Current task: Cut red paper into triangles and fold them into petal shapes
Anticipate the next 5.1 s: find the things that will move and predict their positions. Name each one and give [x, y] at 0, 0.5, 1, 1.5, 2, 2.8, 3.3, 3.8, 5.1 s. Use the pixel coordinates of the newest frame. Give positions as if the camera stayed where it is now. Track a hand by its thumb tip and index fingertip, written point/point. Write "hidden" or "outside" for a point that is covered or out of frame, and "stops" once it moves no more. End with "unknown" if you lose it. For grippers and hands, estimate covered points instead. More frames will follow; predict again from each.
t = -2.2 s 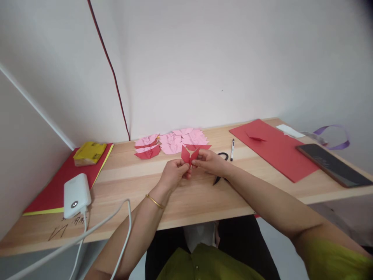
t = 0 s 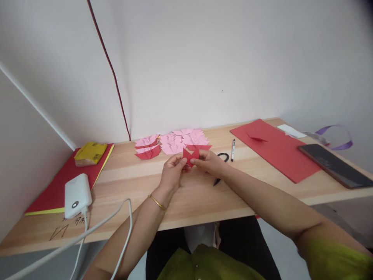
left hand: [188, 159]/[186, 159] [189, 160]/[187, 160] [190, 160]/[190, 164] [195, 166]/[194, 169] [193, 164]/[193, 165] [195, 167]/[195, 168] [195, 167]/[195, 168] [195, 169]/[192, 172] [190, 161]/[188, 166]
right hand: [191, 161]/[189, 161] [190, 163]/[190, 164] [191, 160]/[192, 162] [192, 161]/[194, 164] [194, 154]/[196, 163] [191, 163]/[192, 164] [194, 154]/[197, 167] [192, 159]/[195, 166] [192, 157]/[196, 166]

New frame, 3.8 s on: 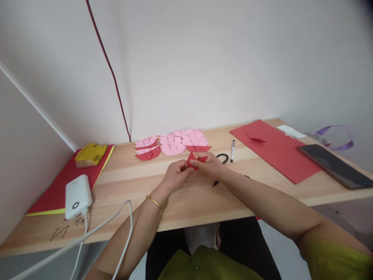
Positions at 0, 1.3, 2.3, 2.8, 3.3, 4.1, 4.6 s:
folded red paper petal: [194, 159] [188, 155] [191, 153] [184, 153] [190, 156] [186, 154] [187, 158]
left hand: [194, 169]/[191, 173] [190, 162]/[188, 167] [188, 161]/[186, 158] [186, 160]/[182, 162] [188, 163]/[186, 160] [189, 163]/[189, 161] [188, 160]/[188, 163]
right hand: [191, 160]/[195, 167] [191, 158]/[195, 167] [191, 159]/[192, 160] [201, 149]/[201, 149] [193, 159]/[191, 161] [191, 160]/[194, 150] [193, 158]/[196, 167]

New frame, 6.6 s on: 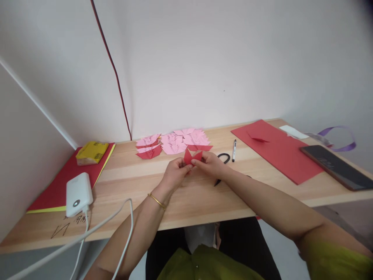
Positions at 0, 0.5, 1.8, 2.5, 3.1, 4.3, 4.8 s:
folded red paper petal: [192, 158] [189, 157] [190, 156] [191, 156] [195, 159] [197, 168] [199, 168]
right hand: [192, 162]/[193, 164] [195, 165]/[191, 150] [194, 161]/[197, 161] [194, 158]/[195, 155] [193, 165]/[193, 161] stops

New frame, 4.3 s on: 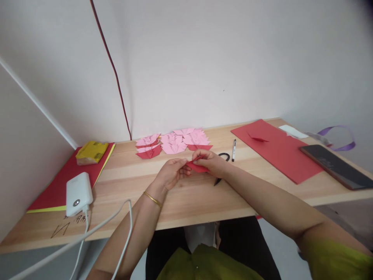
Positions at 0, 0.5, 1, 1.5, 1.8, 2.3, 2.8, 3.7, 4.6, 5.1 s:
folded red paper petal: [197, 167] [198, 168] [197, 162] [196, 160] [194, 159] [193, 158] [192, 157] [197, 160] [195, 159] [193, 159]
right hand: [194, 163]/[194, 160] [195, 164]/[193, 160] [193, 161]/[193, 163] [192, 161]/[191, 163] [192, 164]/[190, 165] [192, 162]/[193, 164] [193, 163]/[191, 160] [196, 161]/[194, 168] [192, 163]/[192, 166] [193, 164]/[196, 164]

